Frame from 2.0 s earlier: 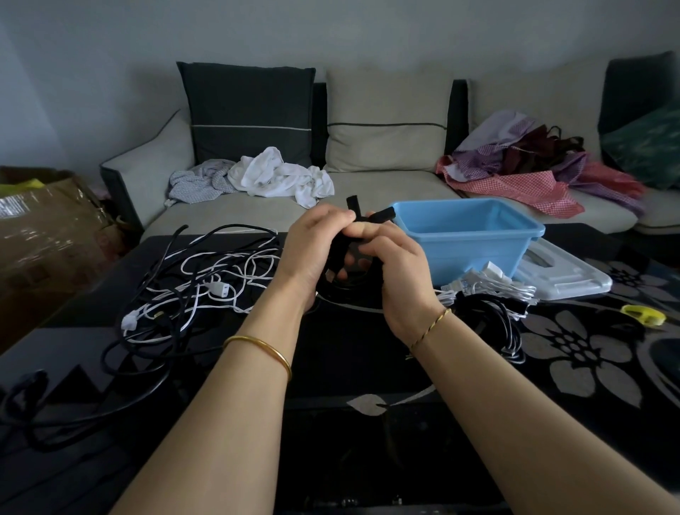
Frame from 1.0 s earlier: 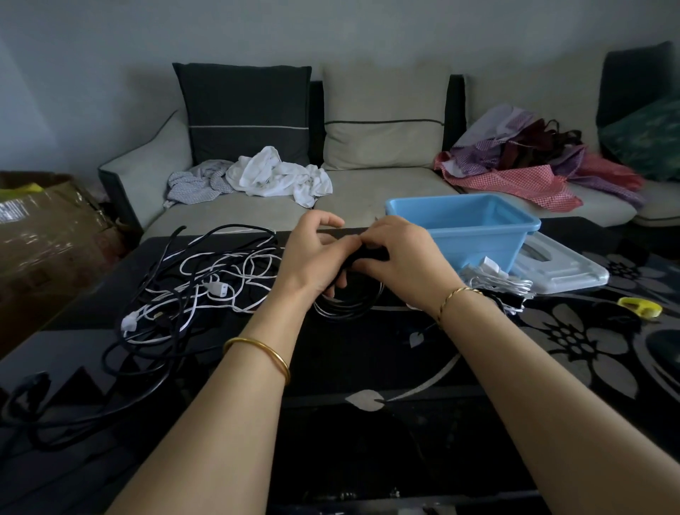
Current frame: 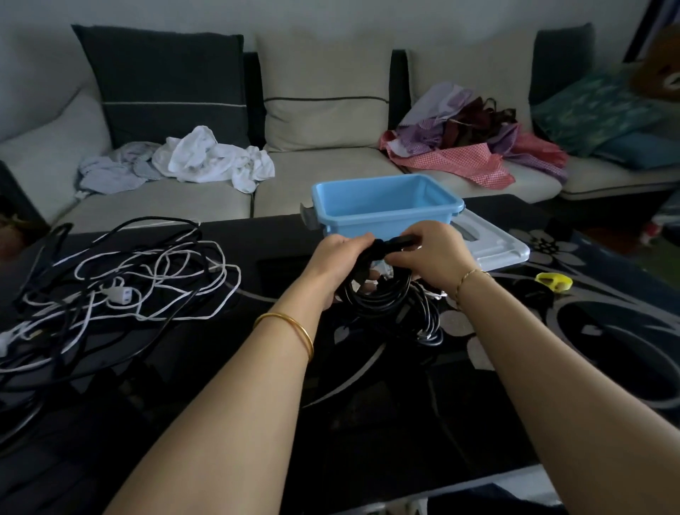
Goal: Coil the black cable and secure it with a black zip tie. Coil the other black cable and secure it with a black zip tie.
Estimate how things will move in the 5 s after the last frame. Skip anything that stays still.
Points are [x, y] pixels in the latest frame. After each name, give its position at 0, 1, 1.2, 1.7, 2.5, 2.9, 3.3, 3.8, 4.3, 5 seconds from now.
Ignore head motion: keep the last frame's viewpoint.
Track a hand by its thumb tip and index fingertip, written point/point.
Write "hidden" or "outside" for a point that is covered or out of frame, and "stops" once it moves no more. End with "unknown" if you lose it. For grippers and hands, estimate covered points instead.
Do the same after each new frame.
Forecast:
black cable coil with tie: [377, 278] [390, 260] stops
long black HDMI cable: [58, 324] [47, 355] [43, 350] [51, 329] [75, 311] [78, 339] [84, 284] [114, 268] [151, 251] [145, 266]
left hand: [371, 235]/[377, 251] [140, 322]/[141, 304] [119, 333]/[114, 313] [50, 347]/[56, 338] [69, 339]/[61, 349] [108, 402]/[93, 388] [24, 266]/[44, 265] [184, 276]/[197, 250] [199, 342]/[216, 319] [151, 335]/[190, 318]
right hand: [385, 256]/[399, 254] [205, 297]/[197, 283] [168, 309]/[160, 290] [142, 311]/[137, 303] [195, 242]/[184, 254] [222, 282]/[218, 302] [207, 335]/[212, 350] [169, 214]/[142, 255] [279, 239]/[267, 234] [267, 201]/[254, 192]

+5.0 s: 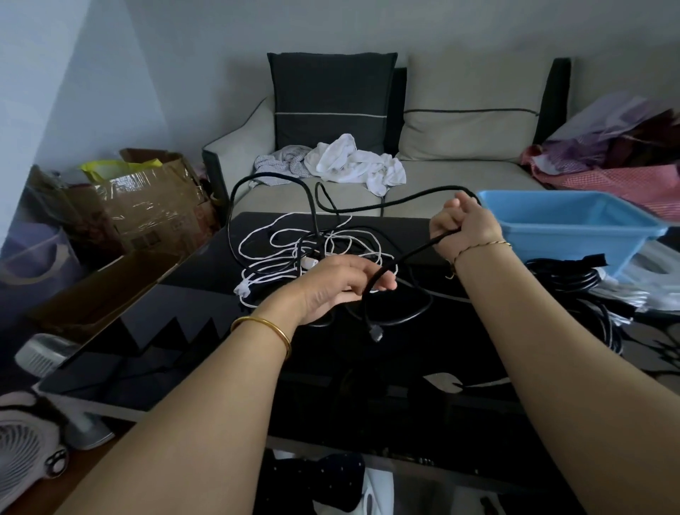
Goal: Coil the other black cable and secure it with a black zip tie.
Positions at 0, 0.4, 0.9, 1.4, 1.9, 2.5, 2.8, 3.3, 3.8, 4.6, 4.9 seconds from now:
long black HDMI cable: [356, 239] [367, 268] [379, 243] [398, 253] [396, 258] [422, 248] [423, 222] [401, 227] [370, 211] [412, 227] [422, 234]
left hand: [362, 291]/[393, 284] [382, 229]/[404, 244] [377, 159]/[388, 146] [410, 188]/[397, 153] [395, 223]/[389, 169] [435, 190]/[465, 210] [414, 154]/[464, 155] [371, 157]/[407, 157] [383, 171]/[388, 187] [425, 178]/[457, 229] [459, 196]/[482, 230]
right hand: [461, 200]/[455, 191] [470, 229]/[459, 225] [432, 227]/[432, 247] [431, 276]/[422, 275] [465, 271]/[460, 267] [488, 181]/[482, 184] [447, 222]/[435, 215] [398, 272]/[395, 263] [411, 249]/[402, 243] [445, 185]/[432, 191] [452, 200]/[443, 215]

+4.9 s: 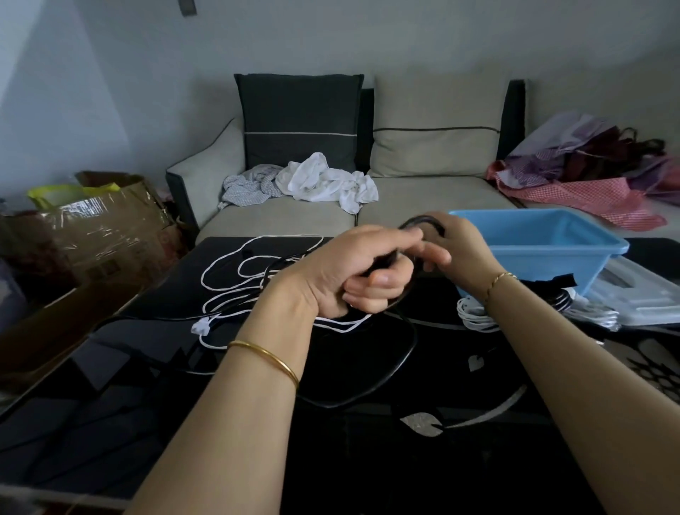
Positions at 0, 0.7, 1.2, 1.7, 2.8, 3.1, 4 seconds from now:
long black HDMI cable: [388, 265] [342, 214] [347, 217] [343, 223] [326, 235] [365, 256] [324, 210]
left hand: [422, 230]/[448, 264] [311, 169]/[360, 169] [324, 177]/[364, 173] [318, 182]/[354, 174] [364, 225]/[345, 242] [387, 249]/[379, 266] [289, 156]/[310, 145]
right hand: [418, 227]/[410, 242] [411, 222]/[418, 231] [426, 195]/[432, 197] [383, 262]/[380, 254] [392, 226]/[404, 219] [377, 224]/[415, 223] [367, 296]/[371, 300]

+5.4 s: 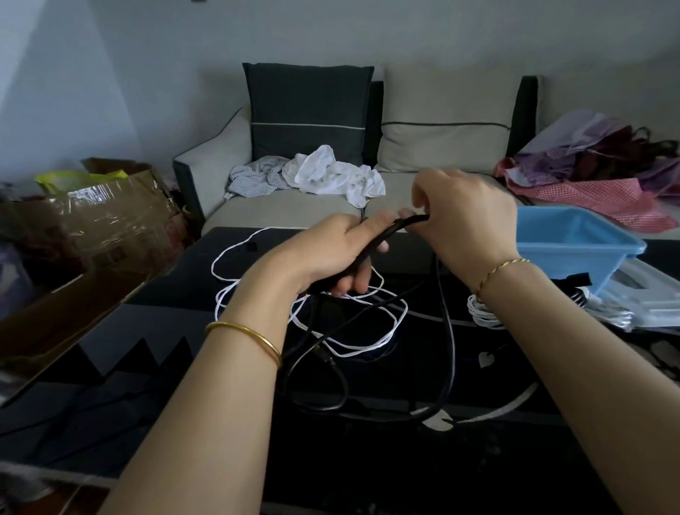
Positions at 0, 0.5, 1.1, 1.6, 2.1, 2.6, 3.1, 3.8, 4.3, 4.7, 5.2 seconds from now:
long black HDMI cable: [356, 265] [377, 232] [361, 222] [383, 254] [395, 240] [405, 245] [412, 250] [426, 250] [408, 223] [359, 225] [331, 202]
left hand: [390, 205]/[387, 250] [387, 191]/[412, 209] [336, 171]/[357, 177] [386, 212]/[398, 231] [393, 186]/[410, 207] [404, 203]/[405, 216] [424, 208]/[420, 223] [435, 210]/[435, 222] [390, 178]/[396, 189] [329, 184]/[333, 195] [335, 164]/[351, 189]
right hand: [405, 202]/[421, 193] [417, 238]/[427, 252] [405, 278]/[404, 275] [411, 205]/[410, 181] [411, 203]/[405, 209] [430, 192]/[428, 215] [440, 184]/[433, 210] [452, 186]/[445, 210] [424, 215]/[421, 227] [390, 261]/[388, 273] [375, 293]/[371, 293]

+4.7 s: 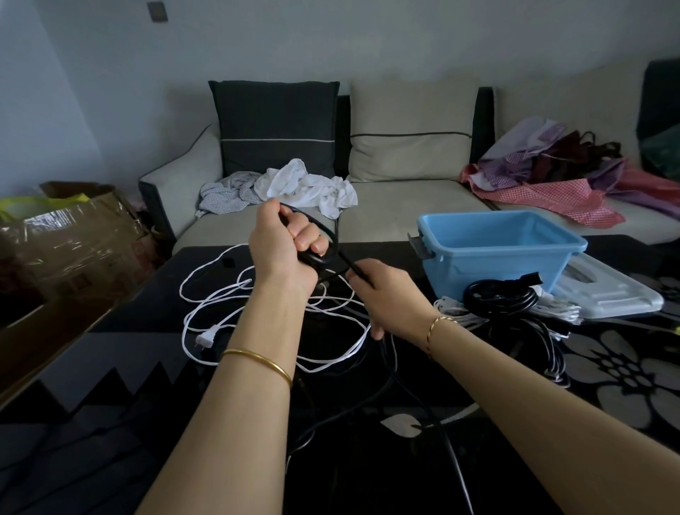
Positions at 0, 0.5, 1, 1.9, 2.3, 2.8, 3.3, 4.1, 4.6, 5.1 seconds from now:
long black HDMI cable: [317, 242] [286, 222] [290, 230] [336, 288] [304, 240] [285, 255] [294, 246] [294, 257] [282, 242] [346, 292]
left hand: [284, 203]/[287, 215] [287, 185]/[304, 209] [333, 215]/[316, 225] [353, 252]/[346, 270] [281, 193]/[285, 209] [258, 206]/[261, 224] [262, 201]/[256, 224] [274, 212]/[280, 228] [319, 223]/[315, 241] [372, 230]/[364, 276]
right hand: [351, 275]/[350, 286] [335, 307]/[332, 308] [375, 279]/[361, 273] [359, 234]/[365, 236] [361, 284]/[364, 290] [327, 327]/[332, 313] [369, 292]/[365, 288] [330, 308]/[346, 319] [378, 254]/[368, 252] [372, 234]/[391, 239]

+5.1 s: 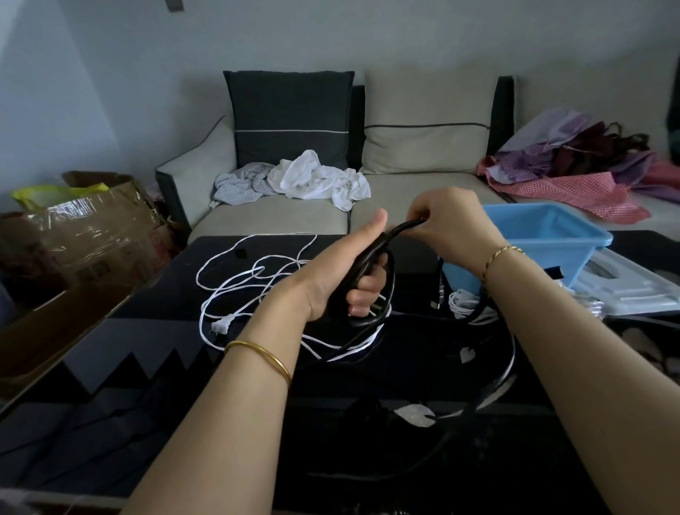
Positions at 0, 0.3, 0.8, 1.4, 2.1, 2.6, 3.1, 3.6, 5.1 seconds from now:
long black HDMI cable: [363, 281] [358, 287] [340, 231] [284, 235] [299, 236] [301, 225] [303, 254] [307, 264] [300, 257]
left hand: [393, 218]/[383, 265] [383, 267]/[355, 276] [311, 171]/[323, 197] [246, 201]/[247, 218] [286, 191]/[291, 213] [348, 200]/[326, 214] [347, 252]/[323, 278] [301, 217]/[294, 232] [277, 206]/[283, 227]
right hand: [391, 224]/[410, 229] [397, 237]/[404, 235] [384, 293]/[397, 291] [357, 321]/[354, 309] [337, 291]/[345, 293] [365, 294]/[368, 289] [414, 248]/[405, 241] [349, 290]/[353, 288] [325, 292]/[325, 295]

